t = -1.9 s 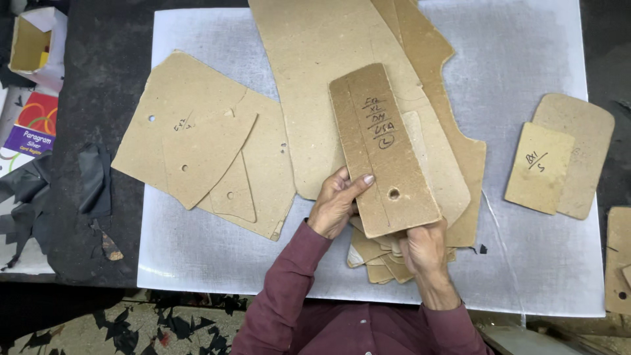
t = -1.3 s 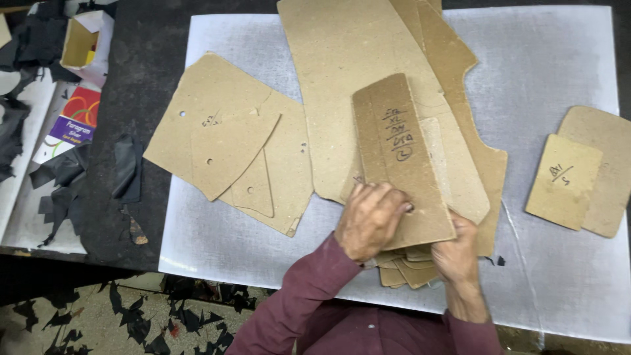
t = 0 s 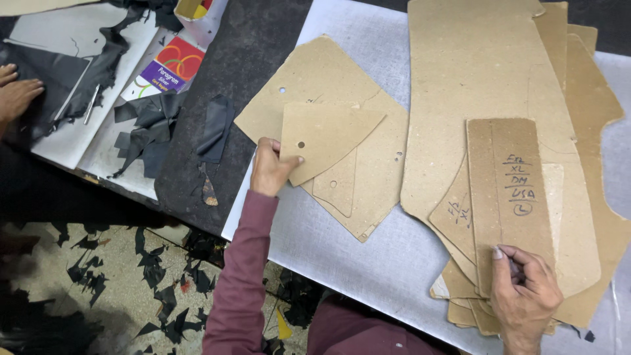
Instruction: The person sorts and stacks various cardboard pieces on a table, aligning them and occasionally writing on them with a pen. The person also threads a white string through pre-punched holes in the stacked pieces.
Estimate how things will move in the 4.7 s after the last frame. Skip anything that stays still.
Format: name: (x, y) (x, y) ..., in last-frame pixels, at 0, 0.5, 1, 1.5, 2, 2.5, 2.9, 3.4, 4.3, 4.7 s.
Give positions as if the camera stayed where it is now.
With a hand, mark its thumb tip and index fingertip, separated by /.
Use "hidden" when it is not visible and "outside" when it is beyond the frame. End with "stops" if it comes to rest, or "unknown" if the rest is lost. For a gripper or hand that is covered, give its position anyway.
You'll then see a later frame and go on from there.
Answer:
wedge-shaped cardboard piece: (323, 136) (545, 224) (520, 220) (523, 249) (476, 219) stops
narrow cardboard strip: (335, 187) (335, 187) (335, 187) (335, 187) (335, 187) (340, 151) (384, 165) (559, 218) (521, 225) (521, 225)
large cardboard panel marked Fx2: (325, 94) (325, 94) (325, 94) (325, 94) (325, 94) (325, 94) (325, 94) (325, 94) (325, 94) (322, 131)
white string: (499, 252) (493, 243) (492, 249) (506, 250) (471, 262) (488, 251) (481, 255) (479, 270) (465, 252) (486, 246)
left hand: (308, 156)/(284, 146) (491, 268)/(513, 250) (495, 268)/(503, 249) (482, 239)/(483, 233) (467, 260)/(471, 259) (356, 202)/(311, 170) (368, 195)/(364, 194) (479, 262)/(488, 242) (458, 251)/(452, 238) (334, 110)/(311, 79)
right hand: (500, 252)/(505, 253) (500, 257)/(499, 249) (496, 260)/(492, 250) (535, 273)/(544, 272) (484, 273)/(491, 263) (493, 255)/(496, 255) (483, 257)/(489, 254) (485, 262)/(492, 252) (469, 266)/(476, 251) (490, 251)/(496, 249)

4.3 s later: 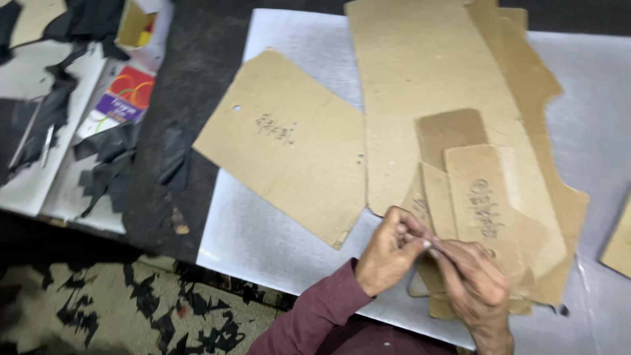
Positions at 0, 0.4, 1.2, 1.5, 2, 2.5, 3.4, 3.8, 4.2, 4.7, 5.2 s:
large cardboard panel marked Fx2: (286, 146) (288, 148) (197, 74) (436, 109) (438, 111) (459, 147) (465, 152) (481, 177) (464, 127) (402, 123) (395, 132)
stack of cardboard patterns: (449, 94) (449, 94) (449, 94) (449, 94) (449, 94) (449, 94) (449, 94) (510, 111) (481, 118) (471, 152) (479, 163)
white string: (431, 243) (455, 231) (448, 233) (469, 240) (465, 245) (464, 207) (473, 210) (495, 255) (452, 195) (456, 261) (445, 259)
left hand: (425, 243)/(418, 231) (290, 120)/(262, 93) (145, 141)/(135, 115) (414, 237)/(418, 233) (380, 192)/(399, 177) (412, 243)/(436, 222) (469, 200)/(468, 201) (486, 213)/(485, 213) (444, 165)/(439, 164) (392, 189)/(391, 170) (401, 198)/(384, 204)
right hand: (436, 256)/(439, 241) (459, 235)/(465, 233) (452, 237)/(457, 235) (475, 246)/(473, 238) (471, 250)/(468, 244) (472, 222)/(472, 212) (513, 283)/(540, 277) (520, 307)/(522, 292) (456, 236)/(451, 226) (510, 307)/(531, 297) (463, 332)/(467, 330)

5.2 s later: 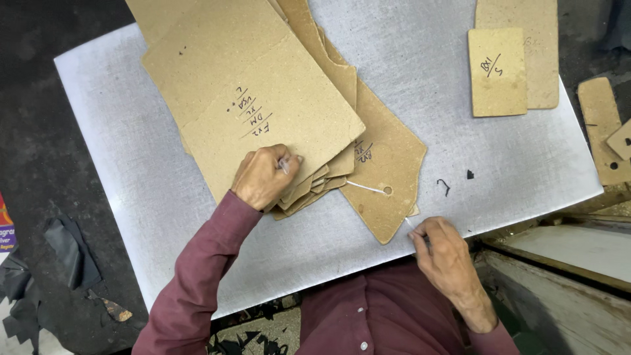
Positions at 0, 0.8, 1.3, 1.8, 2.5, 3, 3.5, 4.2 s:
large cardboard panel marked Fx2: (251, 104) (253, 105) (271, 141) (303, 146) (299, 165) stops
stack of cardboard patterns: (340, 89) (351, 86) (333, 57) (320, 49) outside stops
white string: (367, 187) (355, 195) (397, 229) (367, 245) (364, 267) (370, 288) (373, 299) (367, 265)
left hand: (297, 159)/(287, 173) (255, 126)/(227, 156) outside/(458, 354) (366, 328)/(347, 347) (390, 342)/(382, 337) outside outside (388, 351)/(381, 346)
right hand: (416, 236)/(419, 232) (400, 229)/(392, 233) (375, 245)/(364, 251) (393, 265)/(391, 275) outside/(411, 350) outside (413, 344)/(393, 332) (403, 294)/(387, 285)

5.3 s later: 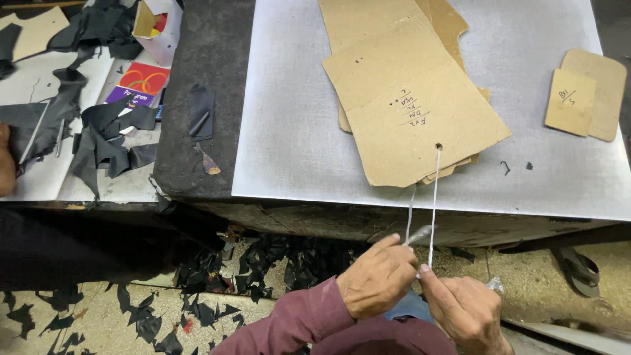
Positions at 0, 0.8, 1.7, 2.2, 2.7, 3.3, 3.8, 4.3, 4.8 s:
white string: (430, 217) (402, 234) (408, 232) (400, 218) (399, 204) (406, 211) (408, 211) (406, 220) (429, 219)
left hand: (407, 277)/(410, 271) (375, 271)/(383, 270) (370, 265)/(372, 265) (371, 252)/(371, 248) (368, 251)/(375, 237) (374, 249)/(378, 245) (380, 256)/(382, 252) (365, 257)/(363, 252) (404, 267)/(407, 259)
right hand: (427, 276)/(424, 264) (390, 297)/(395, 288) (397, 303)/(397, 300) (392, 266)/(386, 247) (385, 255)/(385, 238) (386, 254)/(389, 240) (389, 262)/(393, 247) (424, 252)/(427, 243) (480, 274)/(482, 287)

